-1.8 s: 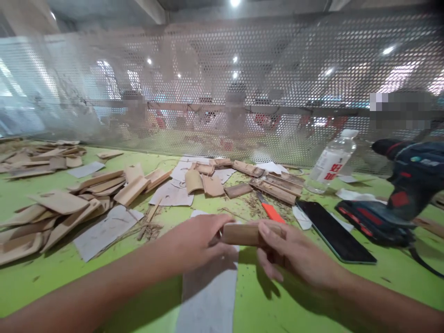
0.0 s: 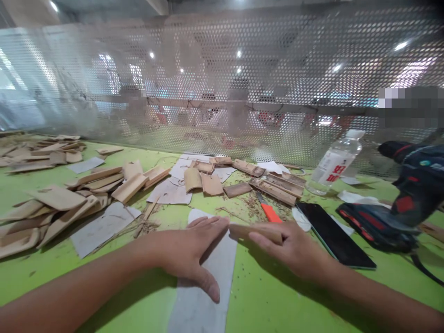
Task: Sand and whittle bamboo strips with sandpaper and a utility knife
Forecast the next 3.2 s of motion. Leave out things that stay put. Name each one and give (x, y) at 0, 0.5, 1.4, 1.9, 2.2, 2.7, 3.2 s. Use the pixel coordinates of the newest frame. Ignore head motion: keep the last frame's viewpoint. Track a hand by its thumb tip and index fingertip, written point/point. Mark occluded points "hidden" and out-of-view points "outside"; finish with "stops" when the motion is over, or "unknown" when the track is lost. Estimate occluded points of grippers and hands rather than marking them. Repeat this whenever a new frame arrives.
short curved bamboo piece: (255, 234) (250, 264) (248, 246) (236, 264) (238, 251) (247, 238) (249, 238)
left hand: (223, 310)/(229, 222) (217, 313)/(226, 225) (217, 314)/(224, 221) (216, 316)/(220, 218) (216, 314)/(224, 218) (228, 289)/(224, 226) (234, 241)/(216, 245)
right hand: (249, 240)/(244, 244) (245, 271)/(237, 278) (243, 256)/(234, 230) (240, 263)/(229, 243) (241, 260)/(230, 237) (245, 247)/(237, 221) (243, 247)/(240, 241)

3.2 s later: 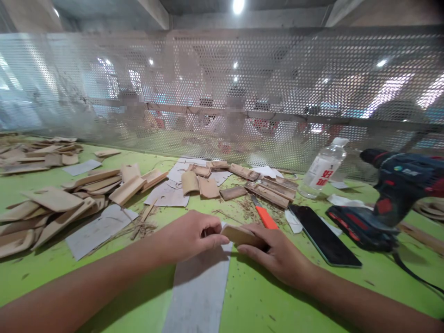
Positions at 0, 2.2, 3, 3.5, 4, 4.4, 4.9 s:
short curved bamboo piece: (243, 237) (242, 242) (246, 239) (243, 243) (245, 249) (245, 248) (243, 254)
left hand: (229, 240)/(212, 244) (233, 263)/(221, 246) (229, 285)/(225, 234) (224, 301)/(222, 208) (224, 309)/(224, 212) stops
right hand: (238, 246)/(235, 241) (241, 252)/(239, 233) (246, 250)/(240, 230) (243, 249)/(235, 246) (237, 250)/(237, 260) (240, 245)/(240, 257) (238, 247)/(240, 261)

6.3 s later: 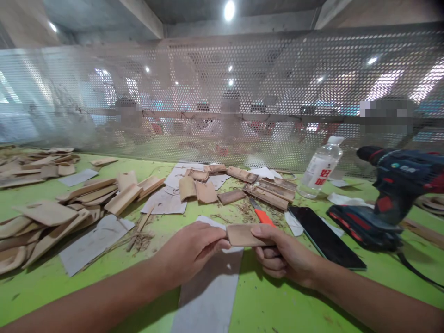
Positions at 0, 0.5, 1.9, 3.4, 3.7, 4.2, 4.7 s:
short curved bamboo piece: (248, 235) (245, 242) (243, 254) (233, 241) (230, 250) (246, 236) (251, 233)
left hand: (231, 241)/(221, 254) (230, 280)/(225, 225) (243, 270)/(233, 246) (206, 278)/(212, 219) (204, 280)/(217, 227) (205, 283)/(218, 233) (207, 284)/(219, 233)
right hand: (251, 230)/(266, 252) (240, 241)/(243, 250) (236, 266)/(243, 276) (227, 242)/(221, 245) (223, 250)/(220, 257) (239, 233)/(237, 245) (255, 219)/(252, 258)

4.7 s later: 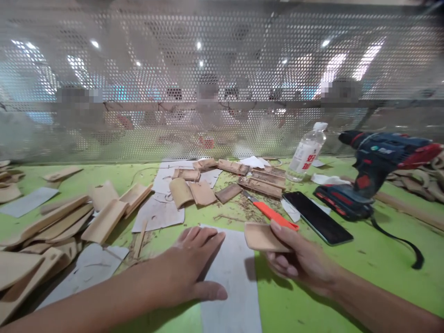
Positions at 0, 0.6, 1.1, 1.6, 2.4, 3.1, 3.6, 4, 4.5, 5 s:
short curved bamboo piece: (267, 238) (251, 264) (264, 236) (264, 257) (257, 255) (252, 265) (253, 251) (250, 271) (252, 257) (254, 254)
left hand: (233, 302)/(228, 238) (232, 302)/(226, 233) (231, 302)/(227, 233) (232, 302)/(227, 234) (232, 303)/(226, 236) (227, 313)/(225, 236) (228, 315)/(222, 235) (236, 313)/(229, 228) (242, 319)/(231, 224) (243, 322)/(231, 227)
right hand: (270, 223)/(272, 263) (245, 265)/(232, 259) (260, 241)/(252, 249) (271, 270)/(247, 272) (255, 258)/(242, 238) (240, 279)/(222, 268) (245, 267)/(226, 259) (245, 274)/(228, 265) (245, 277)/(230, 275) (251, 254)/(243, 264)

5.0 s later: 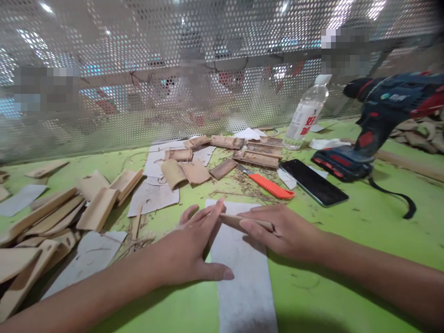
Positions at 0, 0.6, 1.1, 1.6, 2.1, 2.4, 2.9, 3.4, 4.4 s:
short curved bamboo piece: (246, 223) (241, 254) (244, 236) (244, 227) (243, 227) (237, 246) (237, 241) (242, 233) (246, 223)
left hand: (238, 281)/(224, 201) (236, 284)/(223, 200) (237, 283)/(223, 199) (237, 284)/(222, 200) (236, 284)/(220, 201) (237, 286)/(221, 200) (235, 284)/(216, 196) stops
right hand: (242, 224)/(237, 233) (243, 258)/(220, 243) (244, 244)/(243, 250) (242, 250)/(220, 239) (242, 235)/(217, 211) (239, 240)/(215, 224) (240, 246)/(213, 231) (240, 245)/(214, 229) (240, 221)/(252, 234)

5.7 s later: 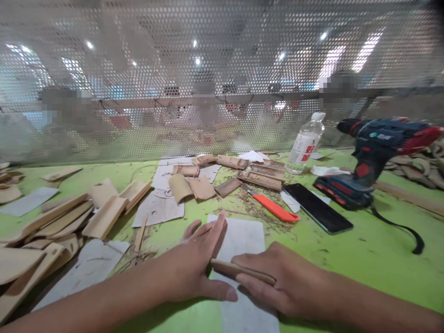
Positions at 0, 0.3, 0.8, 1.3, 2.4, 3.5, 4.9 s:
short curved bamboo piece: (243, 272) (240, 268) (237, 273) (241, 270) (251, 236) (245, 244) (249, 239)
left hand: (242, 305)/(225, 213) (243, 306)/(225, 212) (241, 303)/(221, 210) (241, 300)/(220, 210) (242, 297)/(223, 210) (242, 298)/(232, 226) (240, 291)/(223, 212)
right hand: (243, 264)/(234, 267) (243, 264)/(236, 265) (240, 267)/(227, 259) (241, 267)/(228, 262) (245, 238)/(246, 246) (255, 258)/(231, 235) (246, 239)/(238, 244)

